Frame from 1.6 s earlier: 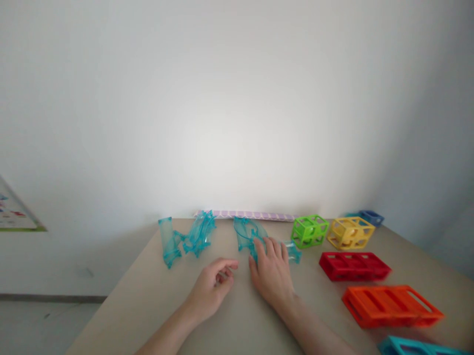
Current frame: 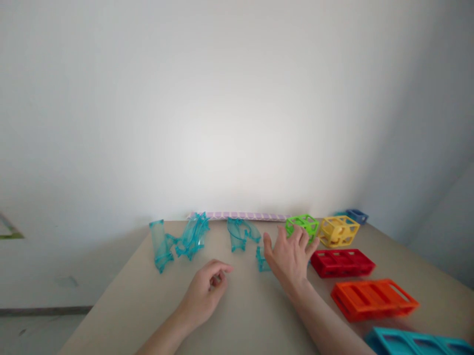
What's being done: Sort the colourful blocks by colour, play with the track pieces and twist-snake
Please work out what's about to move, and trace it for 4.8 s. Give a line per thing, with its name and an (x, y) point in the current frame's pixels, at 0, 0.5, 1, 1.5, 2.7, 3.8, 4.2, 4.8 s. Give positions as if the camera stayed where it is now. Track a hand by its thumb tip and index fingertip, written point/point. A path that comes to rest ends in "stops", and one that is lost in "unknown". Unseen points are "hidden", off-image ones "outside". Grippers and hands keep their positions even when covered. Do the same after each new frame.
clear teal curved tube: (250, 232) (250, 232) (250, 232) (232, 233) (216, 237) stops
clear teal straight half-pipe: (236, 235) (236, 235) (236, 235) (219, 239) (206, 245) stops
clear teal straight half-pipe: (160, 246) (160, 246) (160, 246) (160, 246) (145, 240) hidden (180, 234) (183, 236)
clear teal curved half-pipe: (173, 243) (173, 243) (173, 243) (173, 243) (173, 243) hidden (163, 248) (165, 249)
left hand: (229, 277)/(236, 271) (229, 278)/(235, 271) (226, 278)/(235, 274) (199, 260)/(204, 258) (147, 234)/(150, 244) unknown
right hand: (268, 233)/(282, 230) (256, 248)/(261, 238) (245, 254)/(239, 236) (217, 254)/(222, 239) (225, 250)/(219, 241) (211, 252)/(219, 244) (216, 244)/(221, 247) (219, 242)/(226, 244)

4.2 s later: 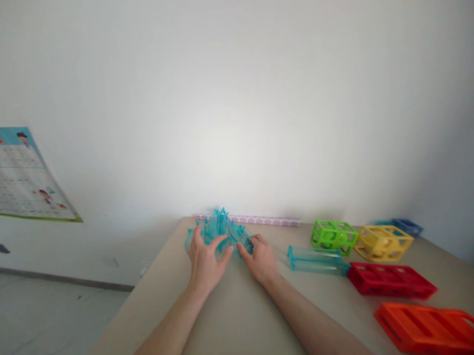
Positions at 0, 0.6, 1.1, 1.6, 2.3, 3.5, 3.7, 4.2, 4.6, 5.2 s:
clear teal curved tube: (241, 237) (244, 239) (245, 240) (255, 249) (241, 271) (239, 274) (239, 274) (237, 281) (238, 283) (238, 289)
left hand: (228, 246)/(223, 235) (229, 255)/(230, 256) (229, 256)/(230, 257) (238, 251)/(239, 244) (241, 258)/(235, 260) (234, 246)/(233, 254) (234, 246)/(234, 250) (233, 245)/(236, 247) (233, 245)/(235, 249) (239, 251)/(239, 255)
right hand: (240, 243)/(245, 247) (244, 242)/(250, 245) (245, 246)/(249, 249) (264, 252)/(258, 261) (241, 280)/(238, 259) (244, 267)/(239, 275) (243, 267)/(240, 277) (240, 269)/(235, 276) (241, 265)/(240, 284) (244, 263)/(234, 266)

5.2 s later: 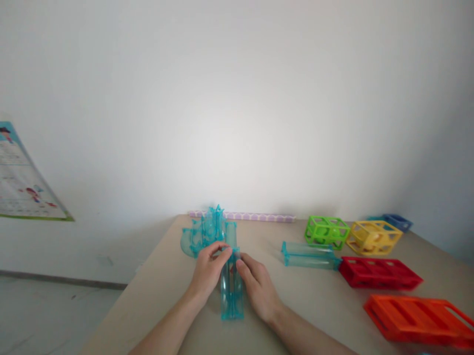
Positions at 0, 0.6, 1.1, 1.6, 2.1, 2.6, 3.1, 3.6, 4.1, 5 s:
clear teal straight tube: (310, 255) (310, 255) (311, 256) (291, 248) (284, 241) stops
clear teal curved tube: (231, 285) (285, 294) (300, 298) (287, 295) (295, 292) (306, 279) (308, 276) stops
clear teal straight half-pipe: (230, 235) (230, 235) (230, 235) (230, 235) (230, 235) (230, 235) (230, 235) (232, 251) (237, 252) (240, 247)
clear teal straight half-pipe: (207, 231) (207, 231) (207, 231) (207, 231) (207, 231) (207, 231) (207, 231) (205, 231) (205, 230) (187, 223)
left hand: (232, 247)/(233, 251) (234, 252)/(237, 263) (232, 252)/(234, 263) (232, 252)/(233, 263) (232, 252)/(233, 264) (233, 253)/(233, 265) (211, 239)/(211, 237) (210, 240)/(211, 238) (208, 236)/(205, 233) (181, 234)/(177, 226)
right hand: (237, 259)/(228, 262) (274, 287)/(262, 277) (299, 258)/(294, 256) (283, 252)/(276, 255) (258, 249)/(259, 250) (277, 258)/(270, 257) (257, 262)/(246, 252) (234, 273)/(235, 265) (242, 269)/(239, 252) (244, 246)/(246, 234)

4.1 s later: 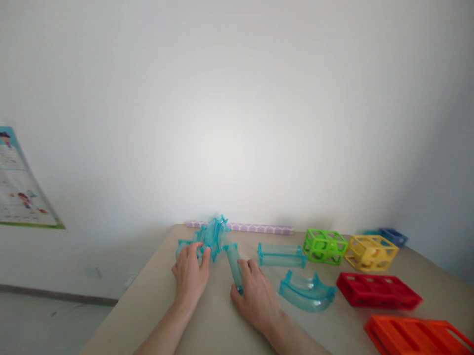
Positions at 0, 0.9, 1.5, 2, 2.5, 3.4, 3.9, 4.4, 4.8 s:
clear teal straight half-pipe: (236, 268) (238, 264) (234, 280) (244, 275) (242, 277) (233, 294) (233, 294) (234, 293) (243, 303)
clear teal straight half-pipe: (201, 242) (184, 235) (171, 238) (217, 267) (219, 276) (224, 294) (224, 294) (226, 297) (234, 308)
left hand: (204, 249)/(202, 245) (177, 246)/(173, 238) (171, 234)/(182, 236) (224, 260)/(223, 250) unknown
right hand: (239, 286)/(236, 266) (242, 261)/(243, 247) (231, 270)/(226, 272) (242, 259)/(239, 276) (240, 262)/(237, 280) (231, 274)/(229, 294) (230, 273)/(231, 294) (229, 273)/(234, 293) (293, 295)/(285, 269)

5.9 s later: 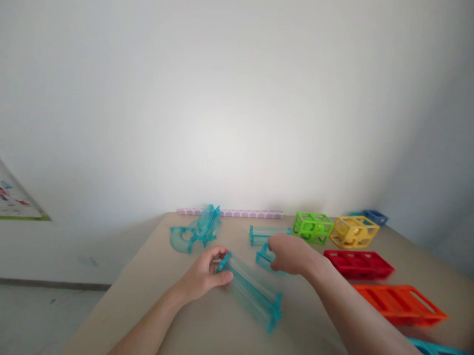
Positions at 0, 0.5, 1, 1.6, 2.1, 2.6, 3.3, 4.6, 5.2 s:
clear teal straight half-pipe: (255, 286) (264, 300) (279, 282) (285, 285) (291, 286) (302, 289) (312, 284) (307, 283) (307, 283)
clear teal straight half-pipe: (249, 298) (258, 311) (277, 294) (285, 297) (291, 298) (304, 300) (315, 296) (307, 295) (307, 295)
clear teal curved half-pipe: (180, 241) (180, 241) (180, 241) (180, 241) (180, 241) (180, 241) (180, 241) (195, 221) (192, 216)
clear teal curved half-pipe: (207, 224) (207, 224) (207, 224) (207, 224) (207, 224) (207, 224) (207, 224) (207, 224) (202, 232)
left hand: (235, 275)/(233, 260) (241, 303)/(239, 279) (241, 309)/(247, 276) (239, 305)/(246, 279) (239, 304)/(245, 283) (237, 303)/(245, 283) (236, 303)/(244, 282) (187, 226)/(186, 231) (181, 225)/(179, 232)
right hand: (279, 263)/(274, 255) (262, 260)/(265, 251) (264, 283)/(253, 284) (269, 284)/(262, 285) (264, 285)/(252, 283) (266, 283)/(258, 288) (273, 279)/(265, 282) (213, 286)/(207, 278) (218, 270)/(222, 250)

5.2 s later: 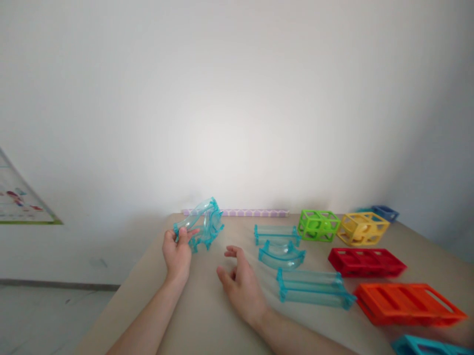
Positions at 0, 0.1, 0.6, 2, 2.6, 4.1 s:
clear teal curved half-pipe: (196, 217) (198, 217) (219, 234) (220, 271) (213, 278) (222, 267)
clear teal curved half-pipe: (207, 233) (206, 234) (204, 253) (186, 290) (176, 295) (201, 284)
left hand: (185, 226)/(184, 233) (185, 226)/(185, 233) (199, 232)/(200, 239) (203, 262)/(210, 248) (195, 264)/(215, 240) (212, 251)/(214, 235)
right hand: (223, 270)/(227, 250) (223, 268)/(229, 247) (224, 251)/(225, 249) (227, 269)/(224, 274) (225, 279)/(220, 282) (219, 266)/(219, 281)

